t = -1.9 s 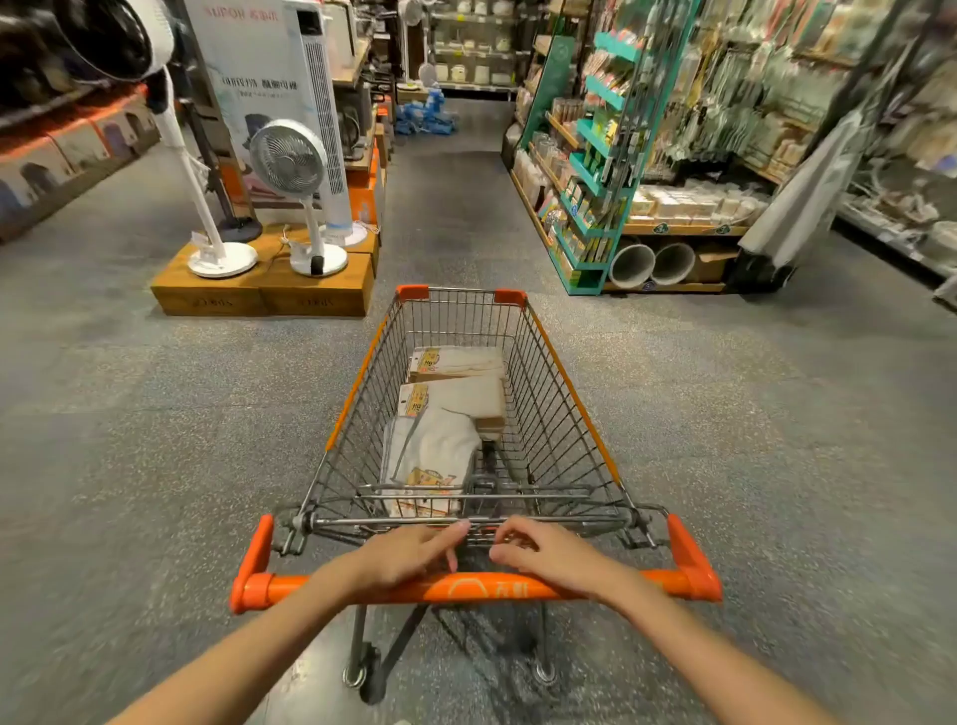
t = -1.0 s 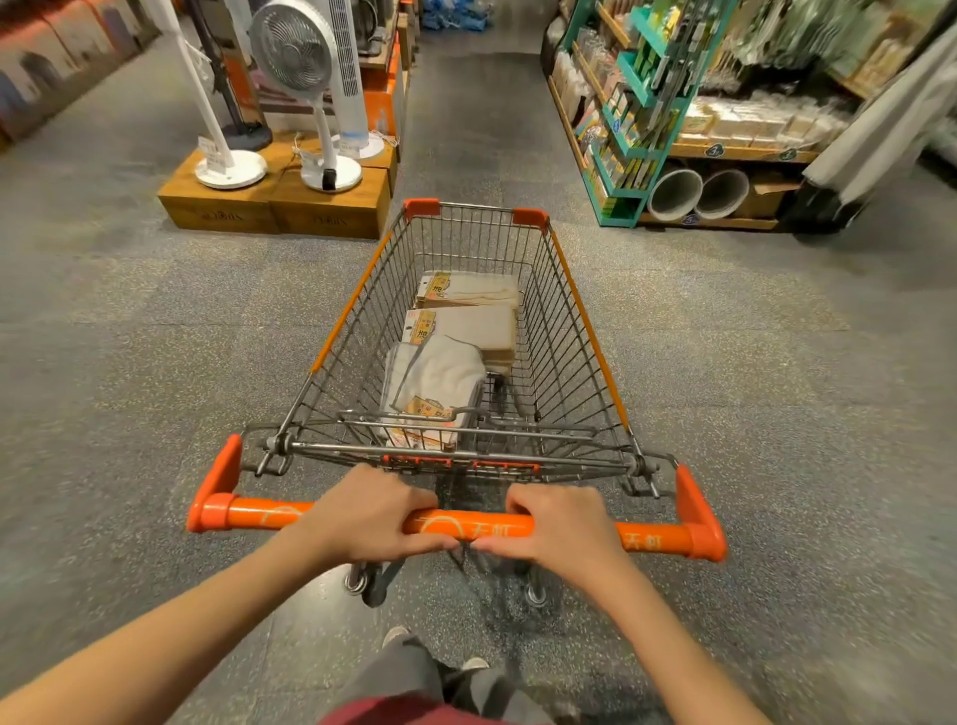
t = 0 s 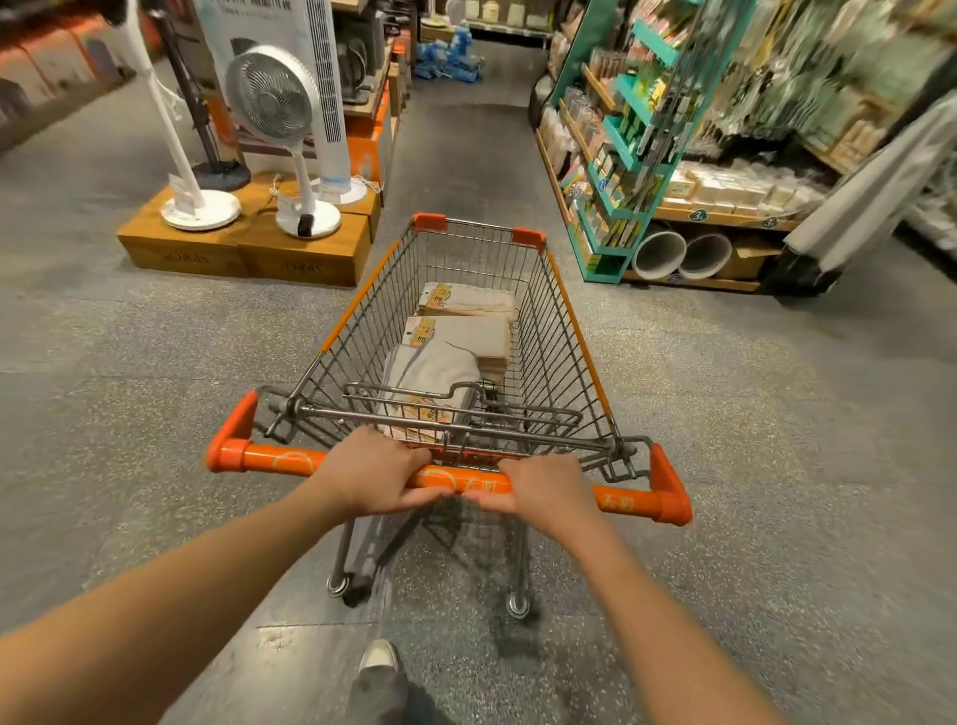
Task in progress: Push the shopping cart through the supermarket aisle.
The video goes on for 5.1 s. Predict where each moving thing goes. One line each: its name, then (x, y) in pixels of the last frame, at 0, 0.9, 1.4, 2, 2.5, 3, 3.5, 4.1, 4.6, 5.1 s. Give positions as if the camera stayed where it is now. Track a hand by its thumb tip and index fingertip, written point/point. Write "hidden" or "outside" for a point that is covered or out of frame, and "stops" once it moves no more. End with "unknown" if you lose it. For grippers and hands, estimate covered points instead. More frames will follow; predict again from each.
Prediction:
orange-handled shopping cart: (464, 363) (467, 242) (474, 201) (474, 164) (462, 136) (455, 111) (453, 93) (450, 75) (444, 63) (440, 54)
left hand: (450, 490)/(417, 469) (464, 262)/(442, 266) (476, 207)/(454, 210) (490, 159)/(469, 166) (472, 122)/(455, 131) (464, 94)/(449, 102) (463, 76)/(452, 85) (460, 56)/(448, 62) (452, 42)/(442, 54) (444, 33)/(437, 44)
right hand: (463, 504)/(507, 483) (468, 268)/(499, 277) (480, 211)/(505, 219) (493, 162)/(509, 173) (476, 125)/(489, 135) (464, 100)/(480, 108) (463, 76)/(476, 87) (461, 61)/(472, 71) (452, 46)/(464, 55) (444, 35)/(456, 43)

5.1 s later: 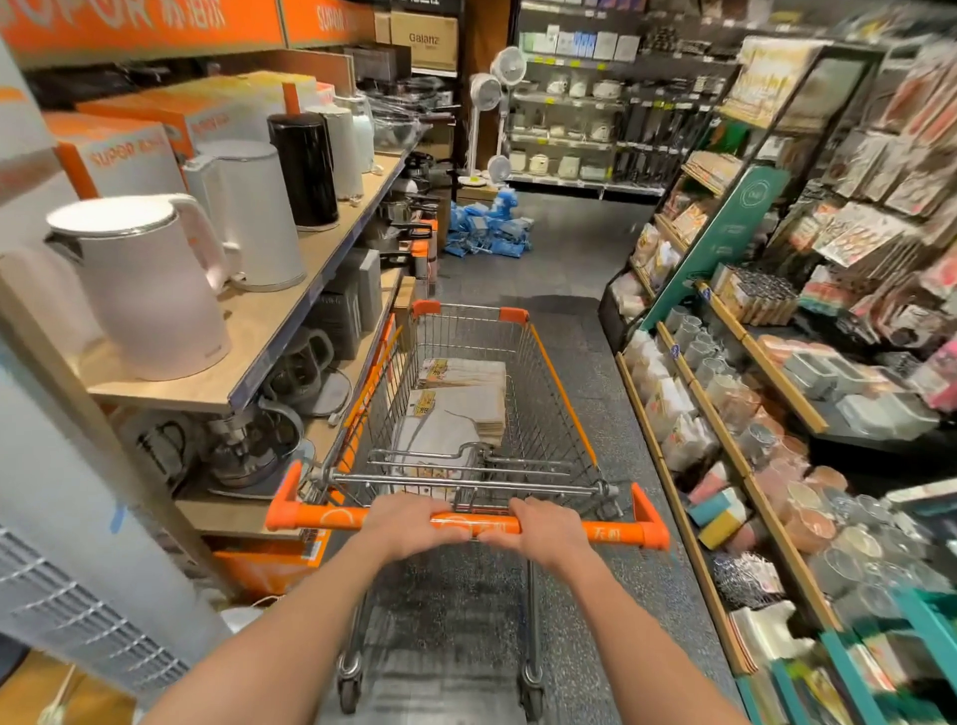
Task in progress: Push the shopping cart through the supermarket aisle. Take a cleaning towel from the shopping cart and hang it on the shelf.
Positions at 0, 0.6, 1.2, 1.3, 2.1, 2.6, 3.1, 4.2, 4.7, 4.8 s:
orange-handled shopping cart: (468, 428) (464, 377) (464, 347) (462, 346) (449, 354) stops
left hand: (475, 532)/(452, 511) (473, 416)/(453, 415) (486, 349)/(475, 355) (486, 342)/(480, 345) (492, 304)/(493, 310) (534, 299)/(534, 303) (545, 279)/(532, 276) (466, 264)/(451, 266) (448, 289)/(432, 295) (445, 293)/(430, 298)
right hand: (477, 534)/(514, 513) (476, 418)/(501, 413) (485, 356)/(499, 360) (486, 352)/(499, 352) (520, 312)/(528, 309) (539, 303)/(539, 306) (557, 273)/(545, 271) (470, 261)/(461, 260) (446, 291)/(436, 288) (444, 295)/(435, 293)

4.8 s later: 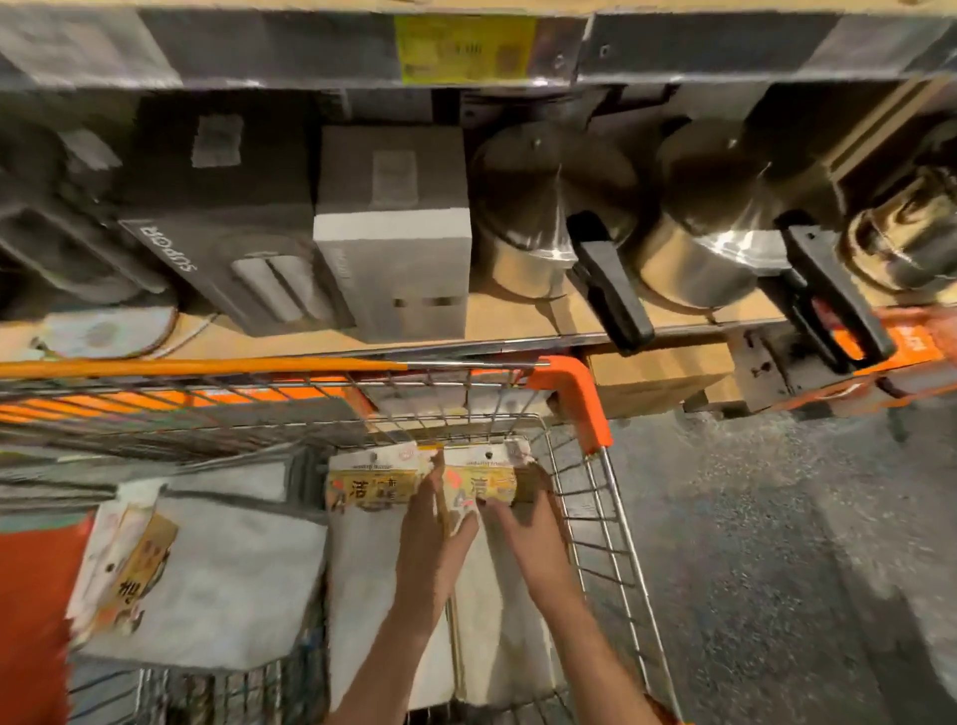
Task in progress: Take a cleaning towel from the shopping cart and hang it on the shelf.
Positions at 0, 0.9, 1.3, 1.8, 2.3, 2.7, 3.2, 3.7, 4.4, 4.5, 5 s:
left hand: (470, 508)/(442, 460) (459, 522)/(432, 461) (463, 526)/(433, 457) (472, 531)/(434, 464) (477, 534)/(439, 463) (478, 537)/(441, 466) (476, 535)/(438, 465) (481, 532)/(440, 468) (474, 536)/(444, 468) (473, 538)/(445, 468) (475, 547)/(439, 466)
right hand: (488, 500)/(511, 465) (474, 505)/(490, 469) (474, 508)/(482, 475) (476, 513)/(485, 471) (484, 509)/(493, 479) (474, 514)/(481, 481) (478, 514)/(479, 487) (493, 506)/(504, 453) (492, 514)/(481, 489) (495, 521)/(480, 510) (487, 519)/(476, 504)

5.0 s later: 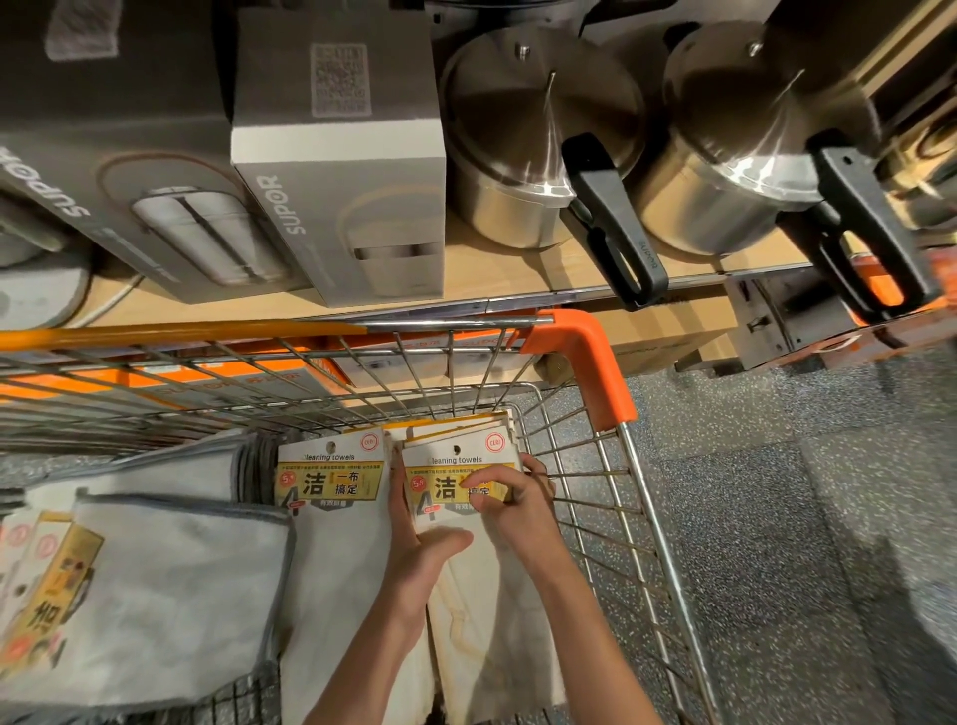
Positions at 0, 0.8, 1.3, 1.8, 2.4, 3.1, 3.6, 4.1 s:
stack of white cleaning towel packs: (480, 574) (483, 586) (470, 594) hidden hidden hidden hidden hidden
white cleaning towel pack: (483, 571) (486, 586) (478, 598) hidden hidden hidden hidden hidden
left hand: (466, 540)/(420, 448) (461, 537)/(409, 452) (461, 530)/(374, 430) unknown
right hand: (479, 505)/(465, 488) (469, 511)/(450, 493) (466, 519)/(445, 520) unknown

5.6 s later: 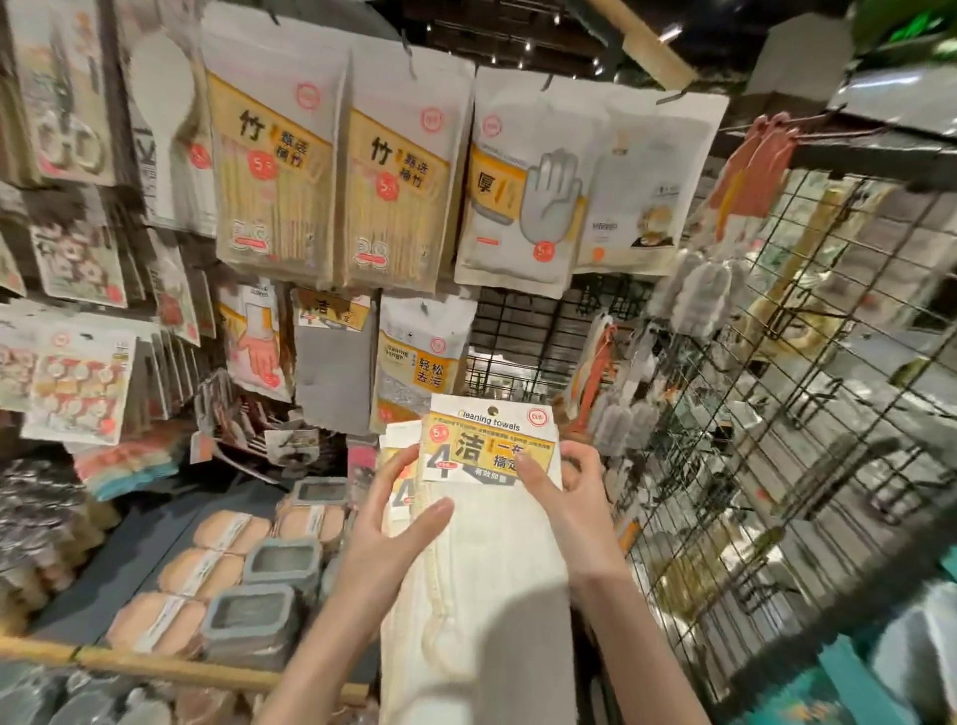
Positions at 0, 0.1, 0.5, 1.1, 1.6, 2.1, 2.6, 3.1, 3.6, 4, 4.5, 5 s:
stack of white cleaning towel packs: (456, 583) (454, 570) (401, 530) (359, 506) (348, 491) (360, 479) (383, 476) (392, 483) (404, 485) (412, 503) (421, 508) (409, 498)
white cleaning towel pack: (490, 565) (489, 555) (464, 525) (479, 554) (470, 540) (468, 527) (471, 511) (471, 485) (472, 461) hidden hidden hidden
white cleaning towel pack: (401, 516) (402, 507) (391, 515) (366, 497) (355, 476) (367, 465) (387, 464) (397, 472) (410, 475) (416, 495) (425, 502) (440, 506)
left hand: (455, 510)/(426, 450) (444, 493)/(423, 444) (399, 456)/(397, 423) (338, 436)/(335, 401) (321, 422)/(310, 395) (340, 417)/(328, 391) (359, 424)/(355, 393) (366, 434)/(361, 404) (376, 434)/(370, 403) (391, 437)/(367, 398) (403, 440)/(362, 387) (402, 433)/(365, 386)
right hand: (515, 458)/(545, 449) (512, 457)/(538, 449) (504, 452)/(527, 437) (509, 475)/(527, 449) (488, 476)/(505, 454) (486, 472)/(501, 453) (483, 471)/(500, 447) (486, 450)/(501, 428) (481, 425)/(488, 416) (424, 427)/(446, 407) (440, 429)/(461, 404) (461, 430)/(483, 407)

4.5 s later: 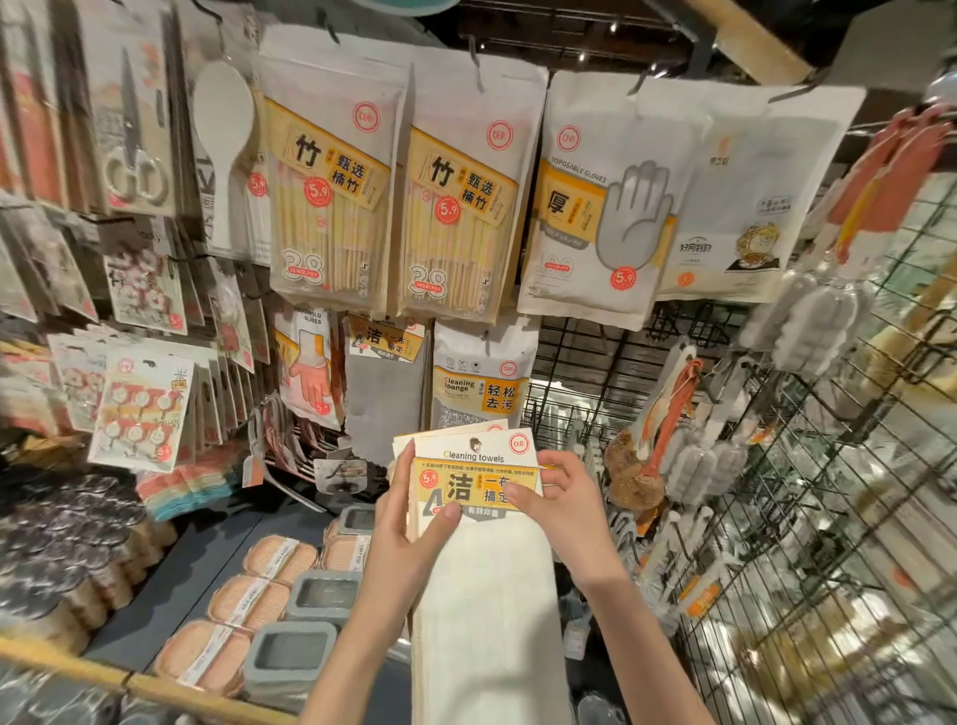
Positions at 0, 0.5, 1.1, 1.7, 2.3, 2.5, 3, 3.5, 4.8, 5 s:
stack of white cleaning towel packs: (481, 589) (468, 573) (428, 556) (393, 550) (405, 541) (414, 541) (411, 543) (423, 569) (420, 548) (417, 543)
white cleaning towel pack: (487, 586) (515, 582) (543, 584) (529, 564) (526, 534) (538, 526) (528, 505) (534, 458) stops
white cleaning towel pack: hidden (427, 498) (431, 556) (396, 548) (408, 539) (417, 539) (414, 541) (428, 566) (514, 610) (522, 596)
left hand: (462, 505)/(417, 439) (460, 492)/(420, 434) (403, 494)/(380, 441) (359, 501)/(342, 444) (372, 495)/(353, 442) (381, 494)/(363, 441) (377, 494)/(360, 439) (388, 512)/(363, 456) (398, 500)/(375, 444) (390, 496)/(368, 442)
right hand: (503, 487)/(529, 459) (527, 488)/(553, 462) (569, 528)/(587, 489) (548, 529)/(559, 490) (555, 515)/(555, 477) (563, 511)/(562, 470) (544, 491)/(557, 464) (439, 482)/(450, 452) (554, 544)/(562, 508) (561, 537)/(573, 507)

